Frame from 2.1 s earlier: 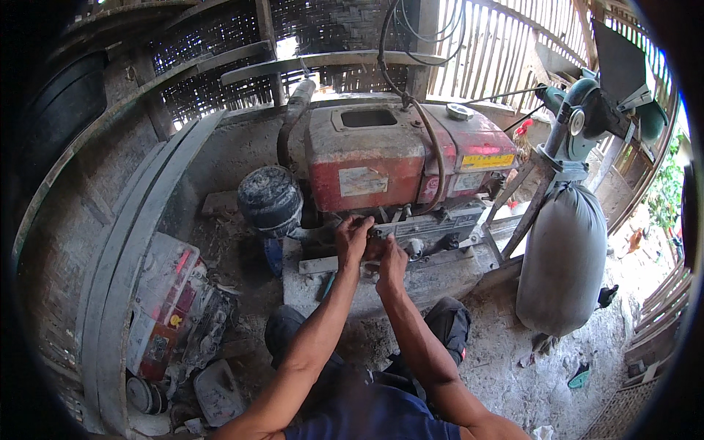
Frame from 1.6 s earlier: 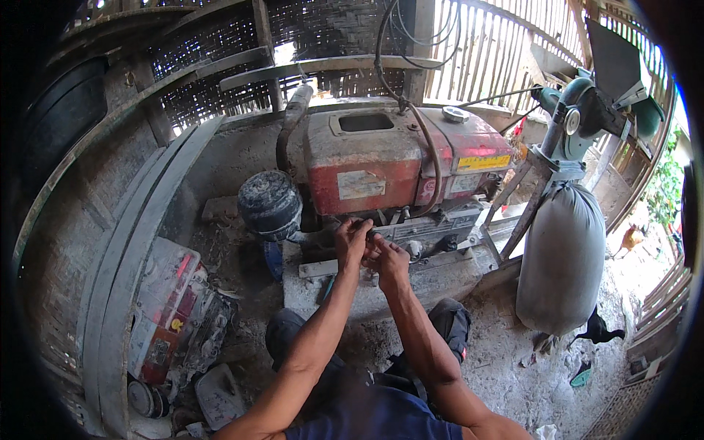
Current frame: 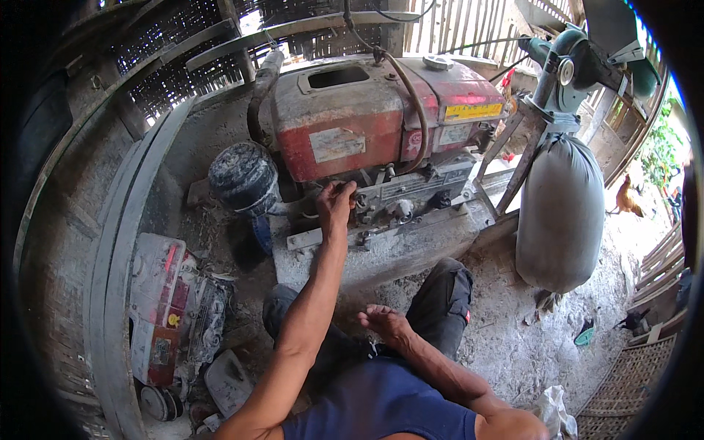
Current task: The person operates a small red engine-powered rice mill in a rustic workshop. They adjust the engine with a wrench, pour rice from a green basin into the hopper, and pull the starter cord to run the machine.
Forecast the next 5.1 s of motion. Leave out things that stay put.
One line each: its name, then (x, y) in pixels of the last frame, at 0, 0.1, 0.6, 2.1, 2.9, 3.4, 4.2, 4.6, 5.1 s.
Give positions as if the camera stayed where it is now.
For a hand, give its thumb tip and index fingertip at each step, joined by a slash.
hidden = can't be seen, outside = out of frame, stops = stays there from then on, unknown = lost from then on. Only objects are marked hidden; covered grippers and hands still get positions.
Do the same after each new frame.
right hand: (373, 312)/(371, 311) (373, 296)/(373, 295) (367, 206)/(370, 196) (360, 202)/(368, 199) (360, 199)/(370, 203) (357, 200)/(370, 203) (369, 190)/(362, 210) (374, 190)/(362, 208) (363, 226)/(368, 214)

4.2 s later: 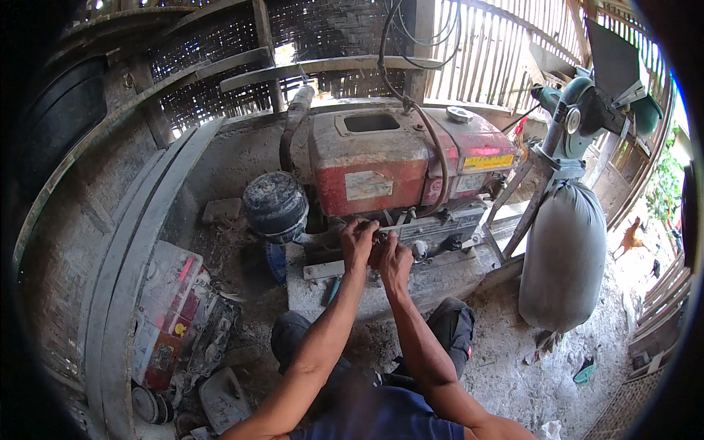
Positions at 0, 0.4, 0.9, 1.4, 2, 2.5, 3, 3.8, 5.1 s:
left hand: (375, 223)/(372, 225) (376, 222)/(373, 226) (375, 222)/(373, 226) (375, 221)/(372, 226) (375, 222)/(372, 226) (373, 221)/(370, 226) (371, 223)/(369, 226) (362, 223)/(360, 224) (360, 222)/(359, 222)
right hand: (389, 233)/(380, 251) (393, 233)/(379, 249) (379, 266)/(384, 255) (381, 272)/(384, 255) (380, 271)/(386, 250) (380, 259)/(383, 254) (375, 239)/(381, 242) (375, 238)/(377, 244) (403, 278)/(403, 286)

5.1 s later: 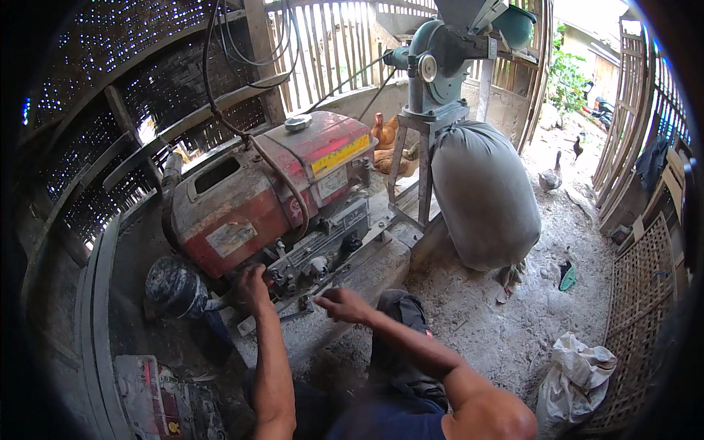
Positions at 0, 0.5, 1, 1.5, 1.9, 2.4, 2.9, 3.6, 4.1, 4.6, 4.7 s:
silver metal wrench: (327, 283) (327, 283) (327, 283) (327, 283) (327, 283) (327, 283) (343, 282) (393, 176) (413, 200) (389, 175) (398, 201)
left hand: (258, 265)/(259, 265) (228, 283)/(227, 276) (207, 278)/(210, 275) (233, 277)/(231, 274) (247, 271)/(244, 270) (255, 268)/(255, 269) (255, 271)/(256, 270) (252, 280)/(250, 278) (250, 279)/(248, 278) (245, 280)/(242, 278) (245, 282)/(242, 280)
right hand: (321, 298)/(327, 304) (500, 250)/(498, 257) (571, 226)/(574, 229) (546, 167)/(547, 160) (409, 307)/(409, 304) (331, 325)/(324, 318) (369, 285)/(364, 280) (394, 189)/(396, 193) (415, 223)/(411, 230) (400, 202)/(400, 204) (400, 214)/(401, 214)

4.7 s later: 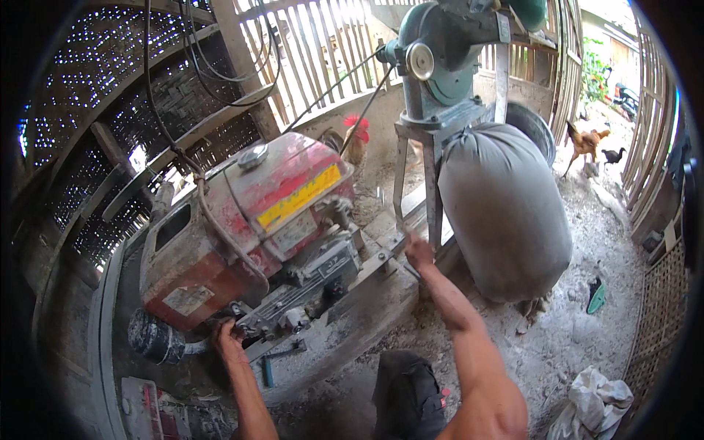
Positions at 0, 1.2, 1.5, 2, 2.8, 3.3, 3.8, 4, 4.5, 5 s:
silver metal wrench: (403, 225) (412, 229) (415, 231) (340, 359) (283, 343) (295, 340) (278, 337) (263, 336) (295, 334) (265, 339)
left hand: (228, 324)/(226, 321) (238, 318)/(239, 316) (243, 316)/(245, 313) (245, 313)/(249, 311) (248, 312)/(253, 309) stops
right hand: (407, 239)/(408, 238) (416, 203)/(419, 204) (423, 247)/(422, 233) (353, 349)/(355, 347) (292, 335)/(295, 338) (275, 333)/(282, 331) (272, 328)/(280, 330) (269, 329)/(275, 334) (271, 327)/(278, 326) (270, 326)/(269, 334)

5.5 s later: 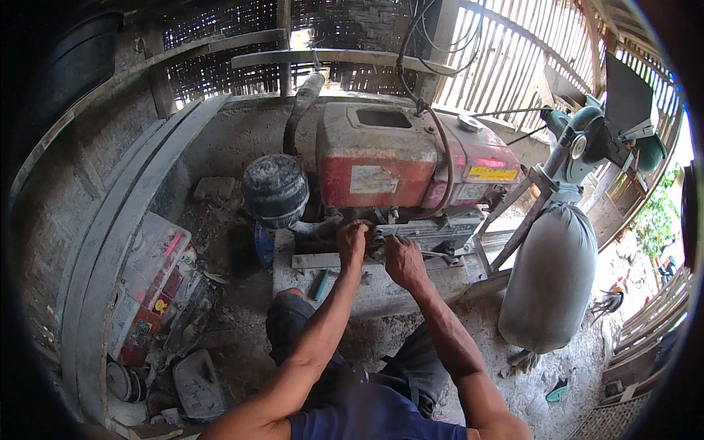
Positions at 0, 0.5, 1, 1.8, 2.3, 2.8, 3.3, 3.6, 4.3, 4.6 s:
silver metal wrench: (422, 252) (374, 254) (421, 255) (409, 274) (411, 263) (374, 256) (391, 265) (378, 259) (370, 262) (376, 260)
left hand: (363, 227)/(369, 226) (365, 228)/(370, 225) (363, 229)/(369, 227) (362, 232)/(368, 232) (363, 231)/(368, 231) (361, 233)/(368, 232) (366, 230)/(367, 233) (376, 236)/(370, 236) (372, 233)/(367, 236) (375, 240)/(369, 236)
right hand: (385, 247)/(390, 250) (372, 248)/(362, 252) (387, 251)/(390, 251) (383, 255)/(386, 260) (383, 250)/(387, 253) (370, 253)/(366, 262) (378, 254)/(380, 258) (377, 259)/(377, 265) (372, 266)/(369, 282) (377, 261)/(382, 275)

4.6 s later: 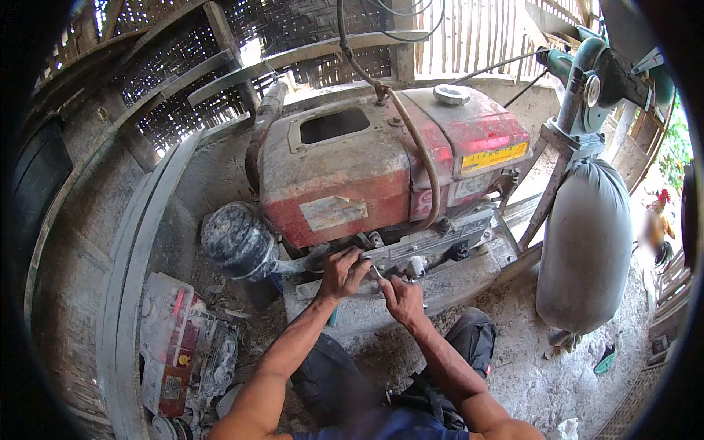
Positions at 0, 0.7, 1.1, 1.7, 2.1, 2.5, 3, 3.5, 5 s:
left hand: (370, 263)/(363, 258) (365, 254)/(364, 257) (367, 260)/(364, 258) (367, 256)/(366, 260) (365, 254)/(365, 257) (368, 261)/(363, 260) (369, 257)/(366, 258) (369, 259)/(366, 260) (326, 372)/(324, 370)
right hand: (380, 281)/(391, 293) (370, 288)/(363, 311) (382, 282)/(392, 294) (375, 287)/(374, 308) (372, 287)/(371, 306) (383, 281)/(395, 292) (380, 283)/(385, 299) (376, 286)/(377, 308) (416, 354)/(415, 348)

